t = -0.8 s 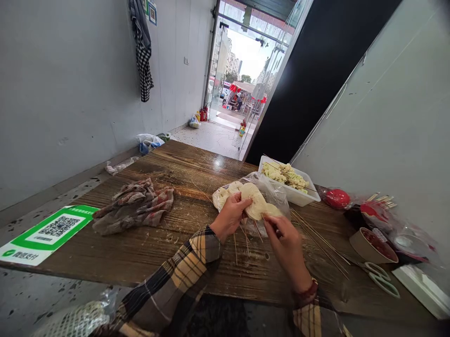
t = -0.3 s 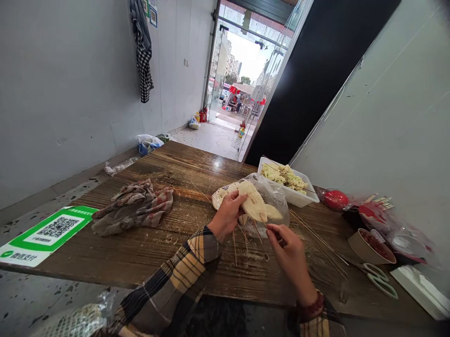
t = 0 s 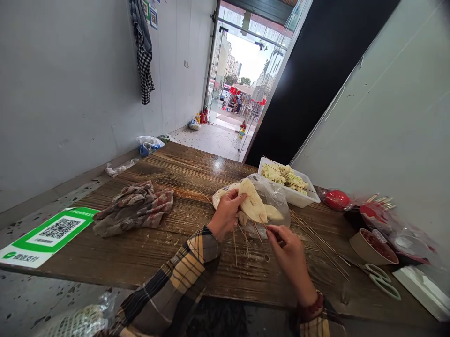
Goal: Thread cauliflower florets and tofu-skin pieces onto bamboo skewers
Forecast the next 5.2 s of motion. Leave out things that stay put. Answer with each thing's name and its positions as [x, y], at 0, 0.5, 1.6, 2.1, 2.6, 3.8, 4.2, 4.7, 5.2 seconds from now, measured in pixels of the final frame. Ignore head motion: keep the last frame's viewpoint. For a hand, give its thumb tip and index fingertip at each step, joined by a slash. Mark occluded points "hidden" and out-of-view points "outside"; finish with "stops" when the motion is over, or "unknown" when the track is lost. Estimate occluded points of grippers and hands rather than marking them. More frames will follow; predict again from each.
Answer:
pale tofu-skin piece: [253, 202] [257, 203] [253, 208] [254, 208] [255, 207] [255, 205] [268, 212] [254, 199] [256, 196]
bamboo skewer: [265, 225] [265, 223] [264, 225] hidden hidden [262, 225] [278, 231] [259, 219] [262, 223]
left hand: [251, 195]/[249, 191] [254, 199]/[253, 198] [251, 194]/[249, 194] [250, 195]/[250, 194] [253, 196]/[252, 193] [247, 189]/[248, 189] [229, 180]/[230, 182] [231, 180]/[231, 183] [235, 182]/[236, 184]
right hand: [268, 232]/[264, 231] [268, 228]/[264, 227] [267, 231]/[262, 229] [266, 228]/[265, 227] [261, 222]/[262, 221] [267, 234]/[262, 231] [282, 236]/[277, 234] [258, 216]/[255, 214] [267, 208]/[262, 205]

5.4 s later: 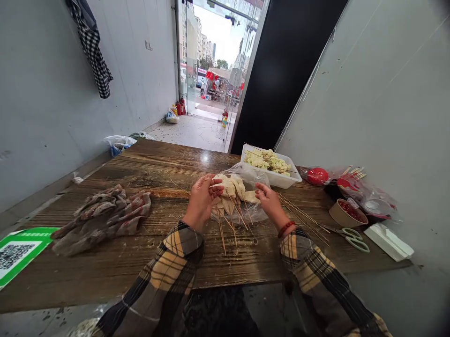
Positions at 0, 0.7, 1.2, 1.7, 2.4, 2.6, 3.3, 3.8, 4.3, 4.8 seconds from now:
pale tofu-skin piece: [251, 197] [251, 195] [270, 186] [259, 177] [250, 179] [252, 178] [231, 183] [204, 193] [208, 191] [198, 195]
bamboo skewer: hidden hidden hidden hidden hidden hidden [287, 202] [287, 201] [269, 201] [251, 212]
left hand: [214, 176]/[215, 177] [215, 176]/[216, 176] [218, 177]/[220, 177] [240, 192]/[241, 188] [231, 182]/[227, 178] [231, 182]/[226, 179] [227, 183]/[225, 181] stops
right hand: [258, 191]/[252, 185] [253, 196]/[248, 194] [263, 185]/[264, 184] [256, 183]/[258, 180] [294, 202]/[291, 199] [298, 203]/[294, 201] [298, 205]/[298, 206] [299, 205]/[300, 208] [282, 208]/[276, 202] [263, 224]/[253, 213]

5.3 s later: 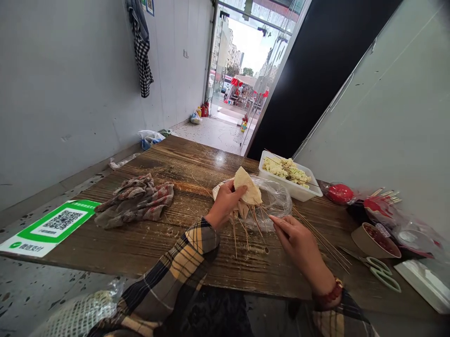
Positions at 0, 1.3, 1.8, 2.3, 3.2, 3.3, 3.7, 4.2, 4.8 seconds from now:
pale tofu-skin piece: [247, 187] [248, 193] [250, 194] [251, 194] [254, 195] [253, 195] [252, 195] [245, 195] [262, 204]
bamboo skewer: [269, 215] [266, 215] [264, 212] [262, 211] [263, 211] [262, 209] [259, 215] [257, 222] [275, 228]
left hand: [250, 187]/[249, 183] [247, 191]/[249, 188] [249, 191]/[252, 189] [248, 189]/[248, 188] [250, 191]/[249, 190] [251, 191]/[249, 189] [253, 189]/[253, 189] [245, 182]/[248, 185] [233, 176]/[238, 179]
right hand: [276, 228]/[267, 218] [272, 226]/[265, 216] [270, 221]/[262, 213] [267, 220]/[260, 212] [267, 217]/[260, 213] [265, 215]/[261, 211] [260, 213]/[260, 211] [262, 228]/[256, 227] [277, 235]/[271, 233]

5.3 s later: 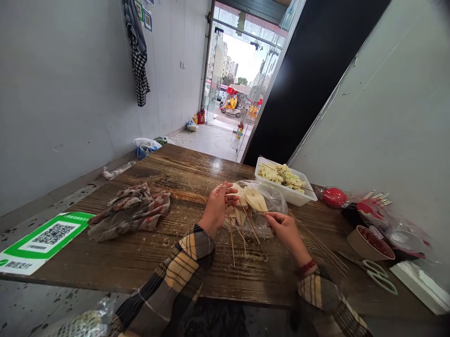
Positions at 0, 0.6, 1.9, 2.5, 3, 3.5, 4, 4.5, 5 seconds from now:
pale tofu-skin piece: [256, 200] [248, 194] [239, 197] [249, 203] [249, 193] stops
bamboo skewer: [264, 214] [255, 210] [252, 225] [264, 229] [259, 209] [263, 211] hidden hidden hidden
clear plastic bag: [271, 199] [271, 199] [271, 199] [271, 199] [271, 199] [271, 199] [271, 199] [262, 198] [260, 199]
left hand: [227, 183]/[233, 186] [229, 184]/[232, 187] [237, 188]/[241, 188] [234, 186]/[235, 186] [214, 180]/[215, 181] [214, 180]/[215, 181] [212, 181]/[212, 180] [216, 197]/[213, 201] [214, 201]/[212, 202]
right hand: [264, 214]/[261, 216] [257, 216]/[255, 209] [257, 238]/[251, 227] [269, 241]/[264, 231] [264, 217]/[260, 212] [265, 213]/[262, 210] [263, 206]/[259, 207] [252, 207]/[257, 216] [251, 212]/[255, 219]

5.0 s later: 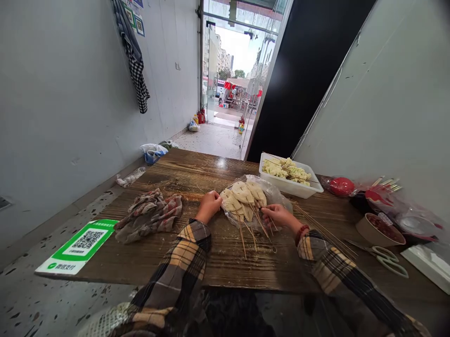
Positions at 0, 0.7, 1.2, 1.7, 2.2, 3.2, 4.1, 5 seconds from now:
clear plastic bag: [266, 197] [261, 196] [258, 195] [252, 201] [263, 198] [313, 219] [377, 261] [307, 302]
bunch of tofu-skin skewers: [243, 201] [244, 200] [250, 199] [250, 201] [251, 197] [262, 208] [281, 227] [256, 250]
left hand: [223, 200]/[220, 201] [219, 191]/[218, 194] [219, 190]/[217, 194] [220, 191]/[219, 194] [223, 202]/[222, 196] [227, 183]/[221, 187] [251, 184]/[248, 171] [211, 232]/[211, 213]
right hand: [258, 208]/[263, 214] [248, 207]/[250, 212] [260, 212]/[266, 215] [270, 216]/[270, 217] [240, 206]/[237, 203] [292, 183]/[291, 188] [317, 168]/[315, 171] [296, 240]/[285, 225]

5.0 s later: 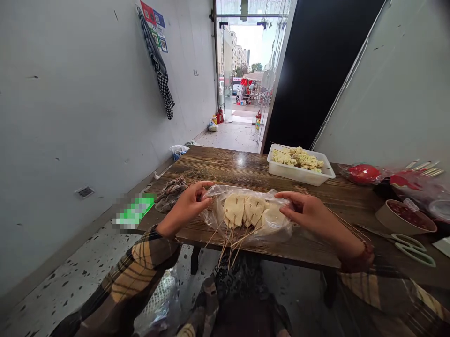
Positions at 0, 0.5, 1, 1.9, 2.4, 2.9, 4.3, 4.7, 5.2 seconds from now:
clear plastic bag: [247, 213] [252, 215] [256, 212] [241, 204] [245, 210] [245, 207] [233, 213] [232, 210] [235, 208]
bunch of tofu-skin skewers: [247, 213] [249, 220] [252, 219] [239, 214] [241, 217] [243, 213] [231, 224] [228, 220] [232, 219]
left hand: [213, 199]/[214, 187] [241, 189]/[244, 196] [243, 201]/[245, 206] [243, 184]/[245, 190] [246, 186]/[244, 190] [241, 192]/[243, 190] [236, 204]/[244, 194] [235, 191]/[238, 184] [231, 191]/[232, 192]
right hand: [282, 208]/[276, 198] [250, 182]/[252, 188] [240, 219]/[240, 204] [250, 177]/[246, 185] [237, 200]/[239, 202] [236, 188]/[236, 202] [241, 203]/[238, 204] [238, 197]/[239, 199] [241, 202]/[241, 204]

